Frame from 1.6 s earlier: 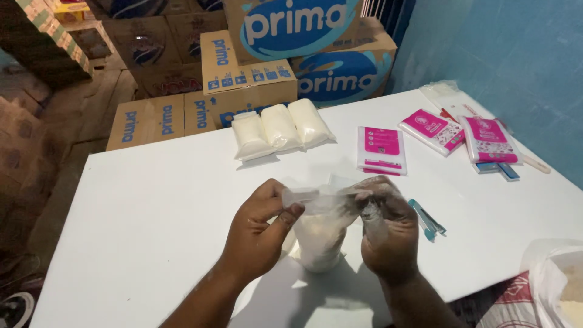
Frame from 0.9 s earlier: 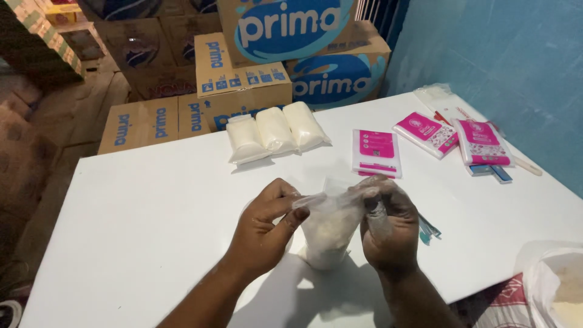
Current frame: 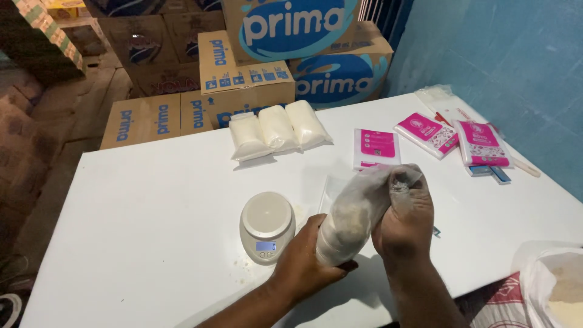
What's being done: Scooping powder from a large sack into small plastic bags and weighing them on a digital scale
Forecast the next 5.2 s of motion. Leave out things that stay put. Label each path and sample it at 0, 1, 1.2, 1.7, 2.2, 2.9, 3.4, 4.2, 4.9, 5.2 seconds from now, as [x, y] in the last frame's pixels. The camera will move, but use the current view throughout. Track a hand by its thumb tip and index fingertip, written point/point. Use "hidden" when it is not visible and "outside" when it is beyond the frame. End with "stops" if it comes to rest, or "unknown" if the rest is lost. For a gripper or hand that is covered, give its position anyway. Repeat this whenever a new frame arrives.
clear plastic bag of white powder: [350, 219] [329, 237] [338, 229] [344, 222] [328, 229] [343, 224] [333, 250] [337, 240] [326, 236] [322, 232]
left hand: [352, 270]/[328, 220] [352, 271]/[316, 211] [354, 280]/[326, 220] [351, 272]/[325, 222] [353, 264]/[320, 213] [338, 275]/[338, 219] [301, 309]/[341, 287] [349, 281]/[333, 213] [350, 256]/[326, 218] [346, 250]/[325, 212]
right hand: [391, 176]/[387, 178] [312, 198]/[337, 206] [322, 188]/[355, 191] [332, 174]/[372, 183] [297, 178]/[334, 187] [316, 173]/[354, 175] [316, 179]/[349, 180] [314, 195]/[355, 203] [305, 197]/[336, 199] [295, 197]/[329, 192]

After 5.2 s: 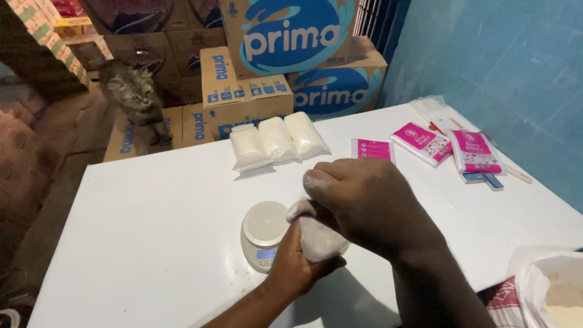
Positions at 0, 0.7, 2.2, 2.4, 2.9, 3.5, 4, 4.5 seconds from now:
clear plastic bag of white powder: [322, 239] [327, 237] [327, 234] [325, 233] [335, 223] stops
left hand: [345, 256]/[324, 220] [341, 259]/[343, 226] [347, 259]/[321, 219] [349, 257]/[336, 218] [343, 262]/[328, 220] [325, 234]/[320, 224] [316, 221]/[314, 223] [322, 223]/[316, 231]
right hand: [295, 205]/[327, 200] [287, 225]/[323, 187] [296, 207]/[342, 194] [299, 224]/[334, 186] [361, 208]/[371, 178] [367, 223]/[359, 211] [372, 220]/[366, 216] [362, 216]/[355, 222]

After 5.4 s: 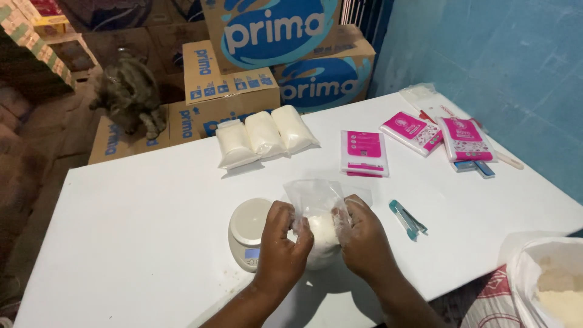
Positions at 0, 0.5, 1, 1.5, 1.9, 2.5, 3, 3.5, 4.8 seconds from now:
clear plastic bag of white powder: [319, 223] [320, 222] [323, 219] [324, 213] [322, 211] [320, 219] [317, 223] [317, 216] [323, 214]
left hand: [305, 218]/[298, 230] [305, 222]/[298, 231] [309, 216]/[305, 217] [318, 218]/[314, 214] [316, 218]/[311, 210] [302, 214]/[310, 204] [301, 218]/[308, 204] [313, 218]/[310, 207] [299, 196]/[316, 181]
right hand: [337, 206]/[335, 222] [337, 210]/[335, 225] [339, 213]/[340, 212] [329, 216]/[328, 216] [326, 219]/[328, 216] [335, 214]/[319, 210] [334, 217]/[319, 211] [324, 223]/[319, 216] [350, 196]/[337, 194]

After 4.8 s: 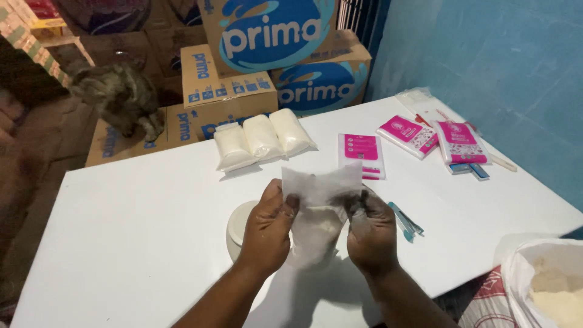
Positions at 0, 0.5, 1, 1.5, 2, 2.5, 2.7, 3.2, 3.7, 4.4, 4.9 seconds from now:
clear plastic bag of white powder: [319, 216] [331, 205] [339, 197] [335, 217] [325, 208] [316, 212] [314, 215] [314, 217] [318, 221] [317, 212] [314, 217]
left hand: [295, 198]/[312, 184] [340, 246]/[316, 195] [341, 271]/[317, 211] [331, 302]/[349, 277] [341, 264]/[320, 211] [326, 244]/[307, 208] [322, 242]/[305, 207] [306, 213]/[318, 214] [294, 204]/[310, 203] [291, 191]/[307, 186] [292, 208]/[297, 209]
right hand: [346, 198]/[333, 197] [373, 178]/[358, 168] [386, 165]/[371, 144] [385, 172]/[370, 158] [366, 187]/[352, 181] [355, 195]/[335, 190] [343, 207]/[338, 206] [334, 201]/[320, 203] [348, 197]/[335, 197] [344, 186]/[328, 184] [331, 198]/[327, 188]

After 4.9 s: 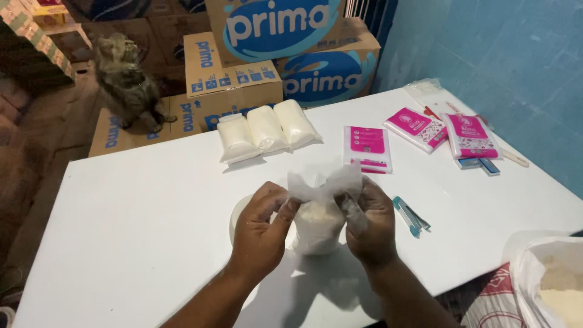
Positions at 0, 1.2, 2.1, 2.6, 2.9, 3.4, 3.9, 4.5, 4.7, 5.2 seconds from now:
clear plastic bag of white powder: [320, 212] [311, 210] [297, 221] [281, 214] [293, 217] [299, 203] [320, 215] [323, 215] [322, 213] [327, 205]
left hand: [298, 203]/[303, 204] [335, 252]/[308, 209] [272, 206]/[285, 200] [237, 195]/[258, 195] [261, 205]/[281, 202] [260, 189]/[279, 194] [282, 192]/[309, 192] [296, 191]/[324, 185] [295, 188]/[319, 181] [302, 173]/[319, 178]
right hand: [337, 194]/[334, 183] [351, 191]/[337, 173] [320, 272]/[313, 262] [344, 252]/[344, 256] [323, 277]/[318, 229] [320, 276]/[327, 257] outside/[299, 300] [358, 237]/[352, 228] [351, 214]/[350, 211] [356, 189]/[353, 196]

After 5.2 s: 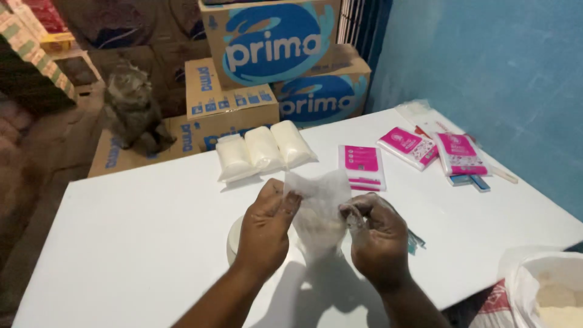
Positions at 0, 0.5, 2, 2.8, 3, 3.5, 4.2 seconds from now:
clear plastic bag of white powder: [320, 216] [315, 201] [307, 219] [304, 220] [307, 217] [306, 218] [305, 223]
left hand: [295, 185]/[312, 190] [293, 189]/[298, 193] [291, 218]/[277, 200] [284, 222]/[286, 224] [277, 217]/[273, 220] [275, 220]/[273, 227] [281, 226]/[281, 227]
right hand: [348, 200]/[345, 207] [348, 198]/[351, 200] [348, 204]/[346, 199] [330, 222]/[333, 221] [344, 214]/[343, 212] [337, 221]/[341, 220] [338, 220]/[330, 225]

